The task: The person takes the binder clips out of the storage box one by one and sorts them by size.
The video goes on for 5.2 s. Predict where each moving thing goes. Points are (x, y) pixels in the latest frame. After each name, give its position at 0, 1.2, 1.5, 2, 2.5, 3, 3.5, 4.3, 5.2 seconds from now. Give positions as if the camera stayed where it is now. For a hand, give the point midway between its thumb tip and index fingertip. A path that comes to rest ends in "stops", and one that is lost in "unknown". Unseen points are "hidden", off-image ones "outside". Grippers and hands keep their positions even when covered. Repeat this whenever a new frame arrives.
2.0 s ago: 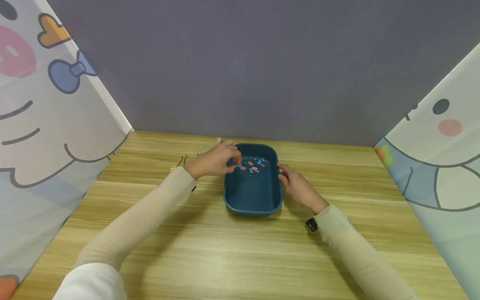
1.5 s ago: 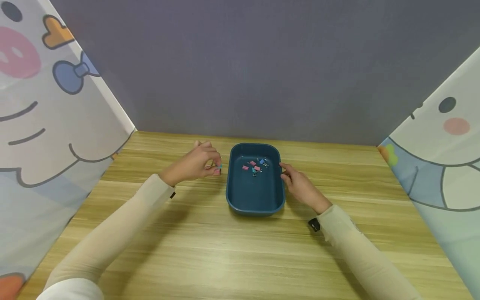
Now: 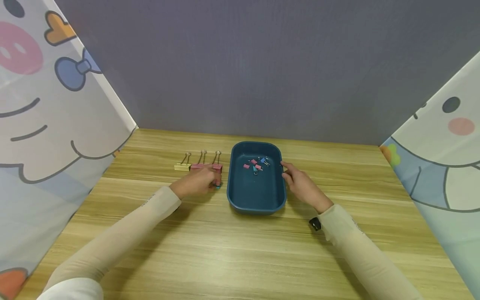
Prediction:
left hand: (213, 190) (219, 172) (228, 169) (240, 167) (251, 168) (255, 170) stops

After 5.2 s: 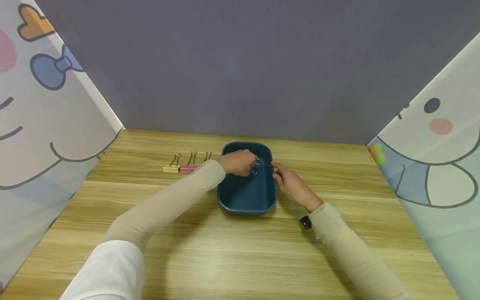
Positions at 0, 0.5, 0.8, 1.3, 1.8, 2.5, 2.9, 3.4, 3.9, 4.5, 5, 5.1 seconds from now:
small pink binder clip: hidden (245, 160) (240, 158) (224, 162) (198, 169) (185, 187) (193, 187) (199, 186) (199, 187) hidden hidden hidden
left hand: (248, 172) (246, 164) (241, 160) (223, 165) (197, 177) (181, 194) (189, 194) (193, 192) (195, 191) (210, 177) (221, 174) (223, 173)

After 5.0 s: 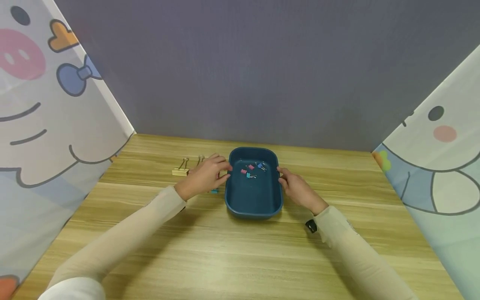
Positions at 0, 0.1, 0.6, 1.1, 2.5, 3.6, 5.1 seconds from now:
small pink binder clip: (244, 172) (244, 172) (244, 172) (244, 172) hidden hidden (212, 162)
left hand: (229, 176) (230, 176) (241, 173) (245, 173) (243, 172) (247, 171) (210, 169)

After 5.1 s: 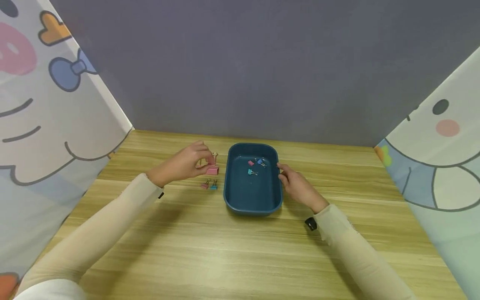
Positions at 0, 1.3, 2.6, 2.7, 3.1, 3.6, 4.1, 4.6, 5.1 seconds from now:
small pink binder clip: (211, 161) (201, 184) stops
left hand: (208, 167) (197, 189) (213, 174) (216, 173) (226, 171) (245, 172) (248, 173) (250, 177) (246, 178)

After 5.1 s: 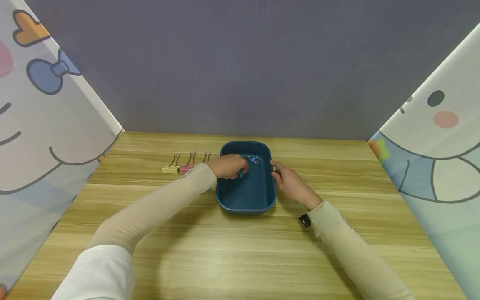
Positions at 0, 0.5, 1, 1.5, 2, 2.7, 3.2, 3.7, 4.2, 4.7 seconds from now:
small teal binder clip: (241, 174) (242, 173) (242, 171) (242, 169) (232, 164) (203, 167) (184, 177) (182, 188) stops
left hand: (239, 177) (237, 180) (238, 180) (240, 172) (229, 167) (199, 170) (178, 183) (175, 192) (177, 191) (179, 186)

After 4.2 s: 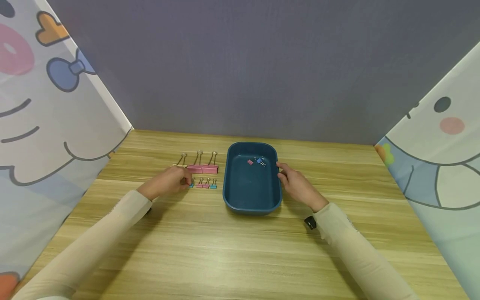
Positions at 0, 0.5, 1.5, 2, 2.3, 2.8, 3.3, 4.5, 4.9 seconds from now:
left hand: (184, 189) (187, 184) (226, 170) (242, 169) (251, 164) (254, 162) (250, 163) (250, 171) (248, 167)

